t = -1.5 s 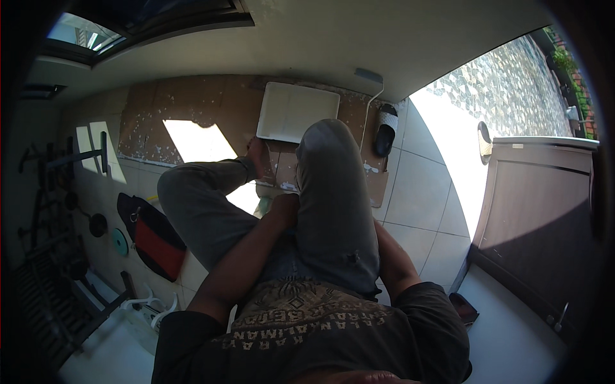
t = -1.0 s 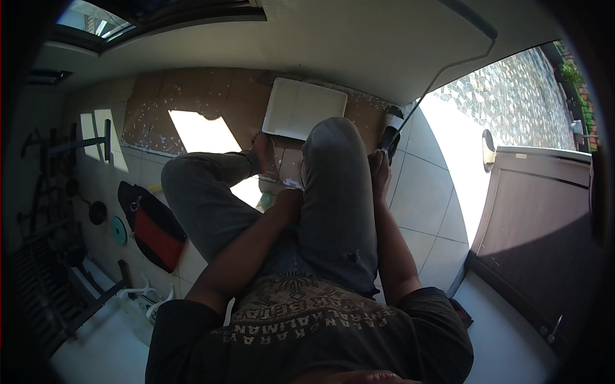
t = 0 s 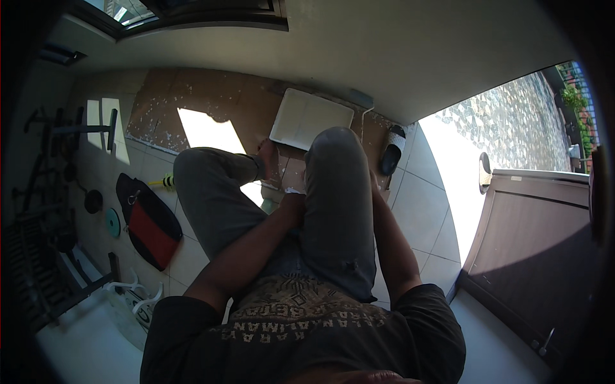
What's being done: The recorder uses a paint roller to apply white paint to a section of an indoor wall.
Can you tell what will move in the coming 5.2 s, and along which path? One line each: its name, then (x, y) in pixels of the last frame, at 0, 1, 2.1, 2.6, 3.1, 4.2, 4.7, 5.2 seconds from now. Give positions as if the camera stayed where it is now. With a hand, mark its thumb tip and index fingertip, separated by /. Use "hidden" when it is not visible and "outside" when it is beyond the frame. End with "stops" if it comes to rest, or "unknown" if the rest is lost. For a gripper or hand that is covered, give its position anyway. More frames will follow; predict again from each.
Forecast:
long-handled paint roller: (363, 130) (366, 124) (462, 137) (395, 124) (391, 159) (409, 169) (464, 158) (525, 154)
left hand: (305, 218)/(305, 207) (307, 206)/(304, 199) (306, 214)/(304, 207) (300, 219)/(299, 209) (303, 216)/(301, 203) (311, 214)/(313, 201) stops
right hand: (365, 160)/(356, 170) (370, 135)/(367, 143) (437, 200)/(414, 216) (376, 172)/(369, 186) (385, 184)/(376, 198) (407, 186)/(401, 201) (440, 211)/(426, 222) (474, 204)/(452, 207)

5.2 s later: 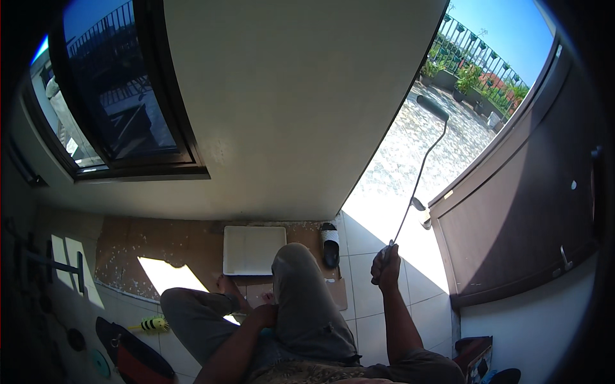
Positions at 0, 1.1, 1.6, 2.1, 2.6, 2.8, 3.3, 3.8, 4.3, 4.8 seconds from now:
long-handled paint roller: (419, 178) (235, 226) (258, 259) (260, 257) (274, 249) (276, 252) (278, 244) (279, 227) (285, 236) (286, 235)
left hand: (281, 319)/(279, 312) (286, 307)/(276, 304) (292, 309)/(281, 304) (289, 310)/(278, 305) (291, 313)/(282, 309) (289, 314)/(281, 314) (287, 310)/(279, 311) (289, 305)/(282, 303) (244, 283)/(239, 281) (287, 309)/(276, 307)
right hand: (399, 244)/(384, 258) (273, 253)/(281, 249) (288, 265)/(295, 257) (287, 259)/(292, 251) (309, 241)/(307, 236) (311, 244)/(309, 238) (311, 238)/(312, 235) (323, 227)/(323, 224) (322, 226)/(324, 222) (316, 229)/(319, 223)

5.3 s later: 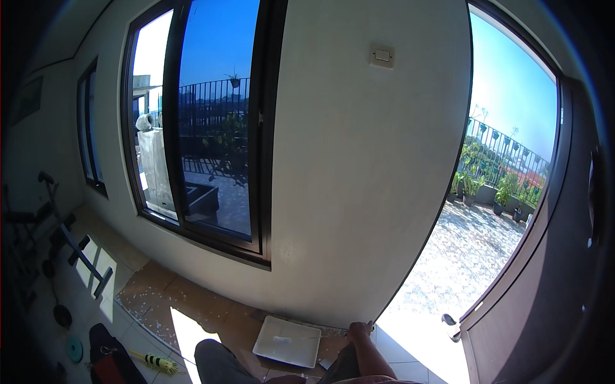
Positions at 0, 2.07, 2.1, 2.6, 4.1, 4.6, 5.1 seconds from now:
long-handled paint roller: (324, 336) (320, 335) (321, 337) (325, 331) (482, 193) (456, 234) (471, 205)
right hand: (348, 332)/(351, 329) (348, 333)/(349, 331) (349, 334)/(350, 333) (366, 335)/(366, 334) (484, 264)/(483, 251) (453, 291)/(454, 280) (470, 258)/(471, 247)

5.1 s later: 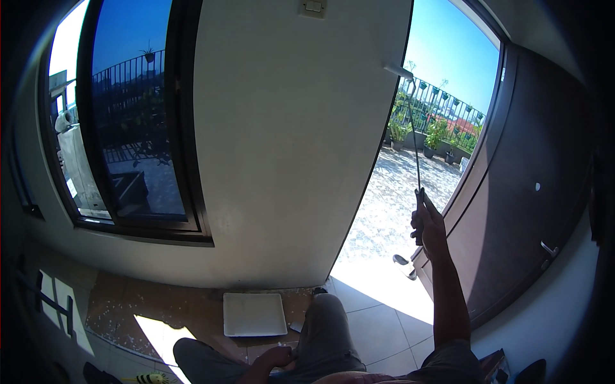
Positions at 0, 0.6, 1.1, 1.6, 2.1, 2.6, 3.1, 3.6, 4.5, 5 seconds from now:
long-handled paint roller: (416, 154) (430, 71) (424, 15) (421, 7) (417, 49) (403, 131) (379, 194) (386, 161) outside outside
left hand: (298, 355)/(289, 357) (296, 357)/(289, 357) (293, 356)/(285, 358) (291, 348)/(281, 347) (299, 353)/(290, 354) (299, 354)/(290, 355) (294, 356)/(288, 356) (295, 358)/(289, 357) (295, 335)/(290, 336) (300, 321)/(296, 326)
right hand: (422, 204)/(420, 194) (439, 117)/(432, 119) (435, 43)/(426, 42) (428, 32)/(421, 32) (428, 87)/(419, 85) (406, 184)/(401, 181) (378, 249)/(373, 244) (385, 214)/(385, 204) (438, 9)/(434, 15) outside

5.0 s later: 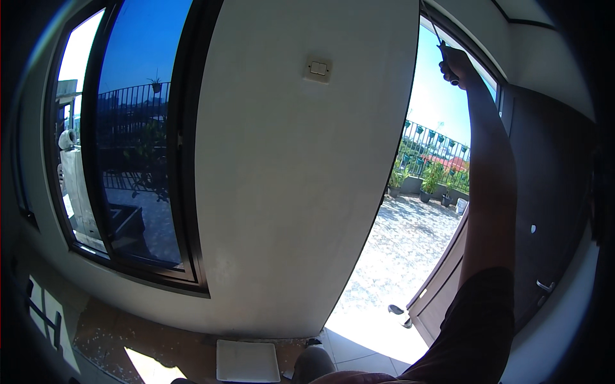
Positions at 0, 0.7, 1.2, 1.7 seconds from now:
long-handled paint roller: (437, 35) (425, 193) (381, 273) (352, 319)
left hand: (293, 371)/(289, 375) outside outside outside
right hand: (444, 48)/(442, 58) (432, 247)/(429, 246) (385, 331)/(385, 322) (358, 363)/(359, 358)

